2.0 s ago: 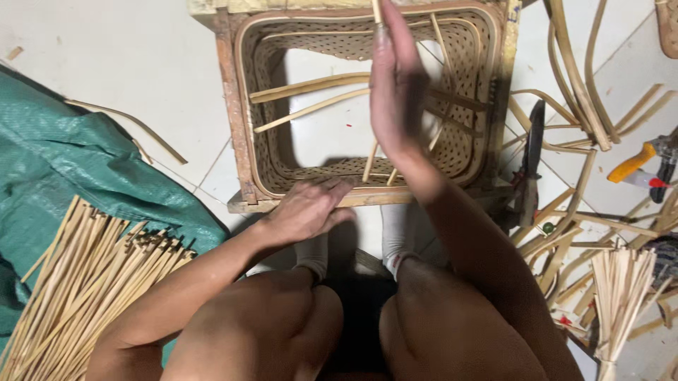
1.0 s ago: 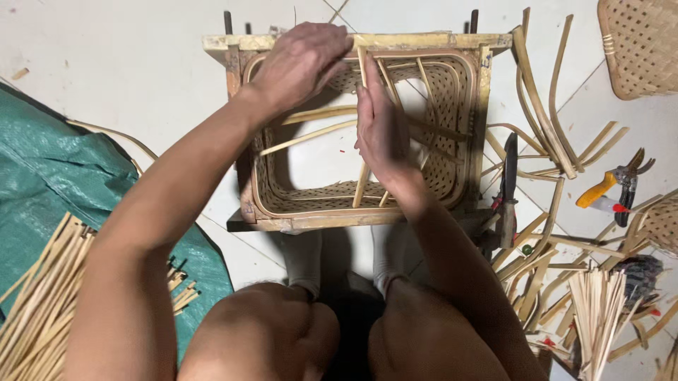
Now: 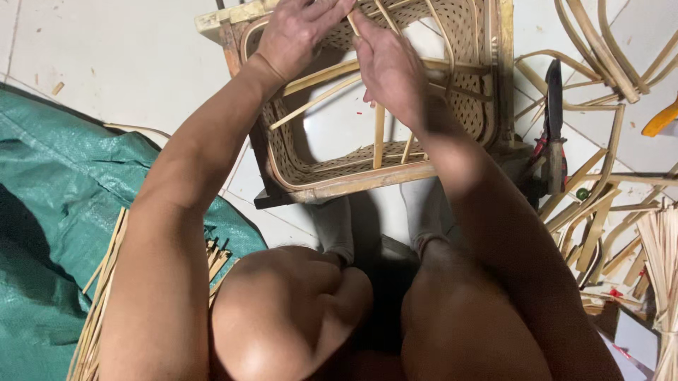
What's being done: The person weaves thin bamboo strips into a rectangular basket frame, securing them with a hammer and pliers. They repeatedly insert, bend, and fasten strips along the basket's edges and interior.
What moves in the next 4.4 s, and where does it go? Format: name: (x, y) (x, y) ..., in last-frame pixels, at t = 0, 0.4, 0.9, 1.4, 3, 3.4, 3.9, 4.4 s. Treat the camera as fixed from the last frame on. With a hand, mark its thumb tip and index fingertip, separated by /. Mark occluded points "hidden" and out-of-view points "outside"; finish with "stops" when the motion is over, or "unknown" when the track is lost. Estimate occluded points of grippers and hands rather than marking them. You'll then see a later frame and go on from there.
woven basket in wooden frame: (371, 85) (371, 85) (371, 85) (371, 85) (366, 94) (361, 117) (339, 92) (359, 41)
darker bamboo strip: (143, 129) (162, 137) (276, 74) (332, 90) outside stops
left hand: (323, 30)/outside (187, 118)/(171, 127) (285, 157)/(282, 153) (331, 205)/(322, 186) (309, 214)/(302, 190) (273, 217)/(308, 193) (281, 163)/(257, 143) (288, 65)/(258, 25)
right hand: (358, 46)/(359, 19) (395, 37)/(391, 6) (268, 62)/outside (318, 33)/(322, 2) (438, 73)/(447, 41) (455, 180)/(479, 149) (468, 60)/(487, 29) (502, 121)/(498, 113)

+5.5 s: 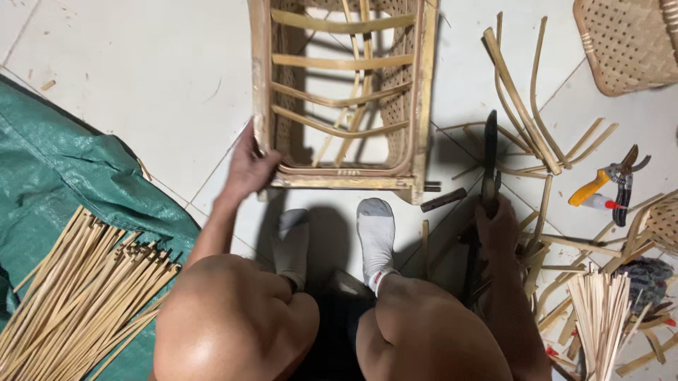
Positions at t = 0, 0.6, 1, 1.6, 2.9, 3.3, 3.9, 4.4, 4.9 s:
woven basket in wooden frame: (343, 69) (329, 70) (337, 65) (341, 58) (339, 66) (343, 72) (338, 77) (337, 87) (338, 85)
hammer: hidden (478, 240) (486, 243) (270, 127) (390, 105) (439, 87) (432, 150) (418, 176) (373, 181)
dark-bladed knife: (489, 164) (487, 147) stops
left hand: (284, 151)/(264, 109) (264, 150)/(258, 135) (265, 158)/(253, 139) (278, 182)/(256, 141) (307, 189)/(290, 153) (314, 187)/(306, 159) (307, 188)/(320, 163) (306, 189)/(322, 167) (301, 188)/(317, 167)
right hand: (479, 206)/(496, 195) (472, 237)/(492, 232) (458, 265)/(471, 251) (291, 143)/(281, 124) (389, 138)/(391, 104) (447, 104)/(446, 83) (445, 176)/(449, 152) (431, 197)/(430, 171) (390, 199)/(389, 170)

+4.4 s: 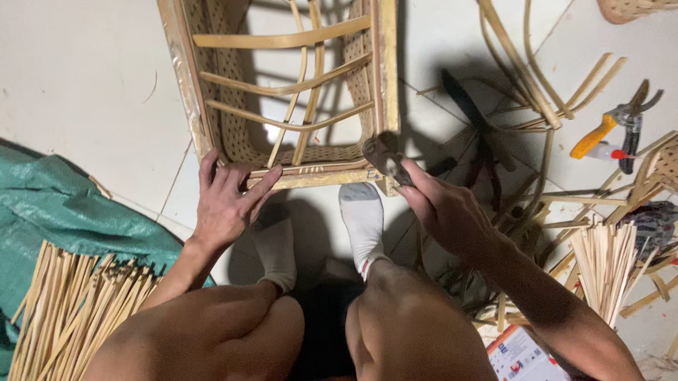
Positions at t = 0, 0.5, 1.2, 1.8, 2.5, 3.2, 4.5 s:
woven basket in wooden frame: (286, 58) (286, 55) (287, 52) (304, 37) (288, 50) (286, 44) (296, 52)
hammer: (390, 164) (334, 179) (262, 186) (233, 178) (411, 5) (424, 69) outside
left hand: (268, 184)/(280, 161) (263, 183)/(275, 161) (211, 156)/(194, 132) (191, 149)/(210, 138) (217, 154)/(202, 134) (215, 151)/(200, 131) (218, 138)/(210, 121)
right hand: (405, 189)/(403, 158) (355, 200)/(351, 165) (294, 208)/(276, 171) (260, 198)/(249, 164) (425, 48)/(420, 27) (426, 112)/(425, 94) (431, 7)/outside

